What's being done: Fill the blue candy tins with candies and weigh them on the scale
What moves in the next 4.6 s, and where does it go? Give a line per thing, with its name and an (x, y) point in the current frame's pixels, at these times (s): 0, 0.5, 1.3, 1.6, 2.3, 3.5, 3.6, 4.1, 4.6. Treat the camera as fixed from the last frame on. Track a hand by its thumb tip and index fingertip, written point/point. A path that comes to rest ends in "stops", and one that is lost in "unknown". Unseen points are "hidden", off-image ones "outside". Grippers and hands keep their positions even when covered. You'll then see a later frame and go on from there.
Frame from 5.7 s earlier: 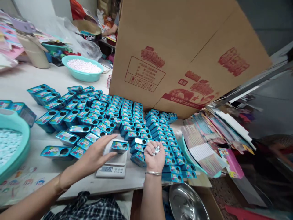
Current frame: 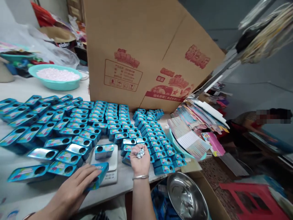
blue candy tin: (96, 175) (71, 187) (8, 217) stops
handful of pale blue candies: (141, 153) (133, 149) (118, 140) (120, 139) (131, 145) (120, 148) (119, 148) (125, 146) (126, 146)
right hand: (142, 144)/(143, 148) (133, 141)/(135, 145) (123, 130)/(120, 133) (124, 130)/(122, 134) (134, 136)/(133, 140) (125, 137)/(121, 142) (125, 137)/(121, 143) (130, 135)/(128, 140) (131, 134)/(129, 140)

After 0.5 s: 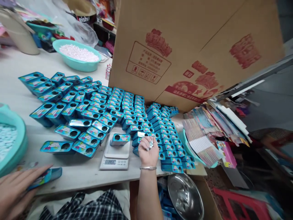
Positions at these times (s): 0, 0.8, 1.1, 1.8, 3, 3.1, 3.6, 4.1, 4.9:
blue candy tin: (120, 140) (120, 138) (122, 139) (120, 142) (125, 144) (124, 144) (124, 145) (123, 146) (123, 144)
blue candy tin: (89, 164) (41, 177) stops
handful of pale blue candies: (150, 144) (138, 133) (139, 132) (148, 140) (140, 141) (139, 141) (143, 140) (146, 141) (140, 138)
right hand: (152, 137)/(153, 141) (144, 123)/(140, 127) (143, 123)/(141, 127) (152, 132)/(150, 136) (146, 131)/(141, 136) (145, 132)/(141, 136) (149, 130)/(147, 135) (152, 130)/(149, 135) (146, 128)/(141, 134)

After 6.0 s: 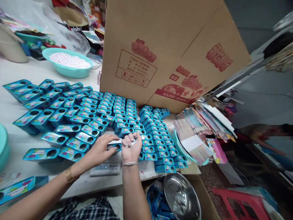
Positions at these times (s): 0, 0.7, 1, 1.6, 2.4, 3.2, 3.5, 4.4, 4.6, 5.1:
blue candy tin: (114, 147) (11, 93) outside (12, 108) stops
blue candy tin: (21, 189) (21, 189) (21, 189) (21, 189) (96, 153) (111, 143) stops
handful of pale blue candies: (133, 142) (143, 143) (140, 144) (141, 146) (142, 146) (143, 143) (144, 143) (130, 140) (127, 140) (125, 140)
left hand: (115, 147)/(119, 140) (14, 97)/(10, 86) outside (0, 109)/(4, 102) (98, 156)/(106, 143) (113, 139)/(110, 137) (95, 136)/(87, 118) (116, 148)/(121, 138) (117, 148)/(121, 140) (117, 148)/(119, 141)
right hand: (137, 131)/(135, 136) (143, 134)/(146, 138) (140, 134)/(143, 138) (143, 135)/(144, 140) (146, 136)/(144, 142) (148, 134)/(146, 138) (148, 133)/(147, 138) (137, 129)/(134, 134) (134, 129)/(131, 134) (132, 130)/(128, 136)

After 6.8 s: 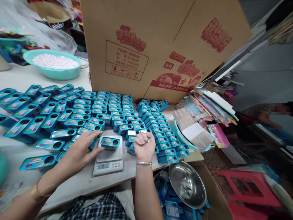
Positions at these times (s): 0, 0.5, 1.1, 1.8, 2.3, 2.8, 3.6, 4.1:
handful of pale blue candies: (147, 141) (128, 136) (153, 141) (147, 140) (145, 140) (136, 142) (128, 137) (130, 138)
left hand: (103, 148)/(104, 132) (114, 145)/(113, 134) (96, 142)/(97, 133) (117, 146)/(121, 140) (117, 145)/(118, 145) (117, 136)/(119, 127) (120, 140)/(121, 138) (122, 140)/(125, 141)
right hand: (149, 131)/(149, 137) (132, 128)/(128, 135) (155, 132)/(156, 138) (149, 133)/(148, 138) (146, 133)/(146, 137) (139, 132)/(139, 136) (134, 126)/(131, 132) (136, 129)/(134, 134)

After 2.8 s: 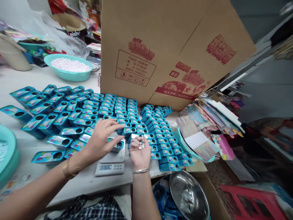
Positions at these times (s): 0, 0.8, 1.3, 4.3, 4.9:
blue candy tin: hidden hidden hidden outside (116, 143)
handful of pale blue candies: (141, 145) (133, 140) (134, 140) (145, 141) (151, 146)
left hand: (123, 137)/(125, 129) (125, 141)/(126, 140) (127, 142)/(129, 144) outside (116, 145)/(117, 140)
right hand: (143, 136)/(144, 140) (139, 130)/(136, 135) (141, 132)/(138, 137) (144, 134)/(147, 138) (154, 140)/(151, 145)

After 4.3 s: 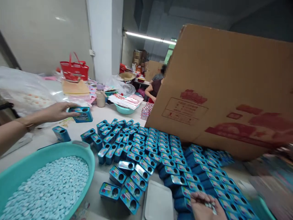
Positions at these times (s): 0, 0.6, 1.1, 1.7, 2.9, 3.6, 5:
blue candy tin: (81, 114) (167, 193) (166, 194) (166, 194) (188, 193) (188, 191) (173, 200)
handful of pale blue candies: (211, 207) outside (208, 210) (196, 194) (192, 196) (189, 193) (212, 205)
left hand: (82, 115)/(80, 108) (170, 199)/(169, 190) unknown
right hand: (207, 195)/(212, 202) (231, 215)/outside (215, 201)/(214, 206) (200, 186)/(200, 190) (198, 190)/(199, 192) (197, 188)/(197, 191) (214, 191)/(214, 199)

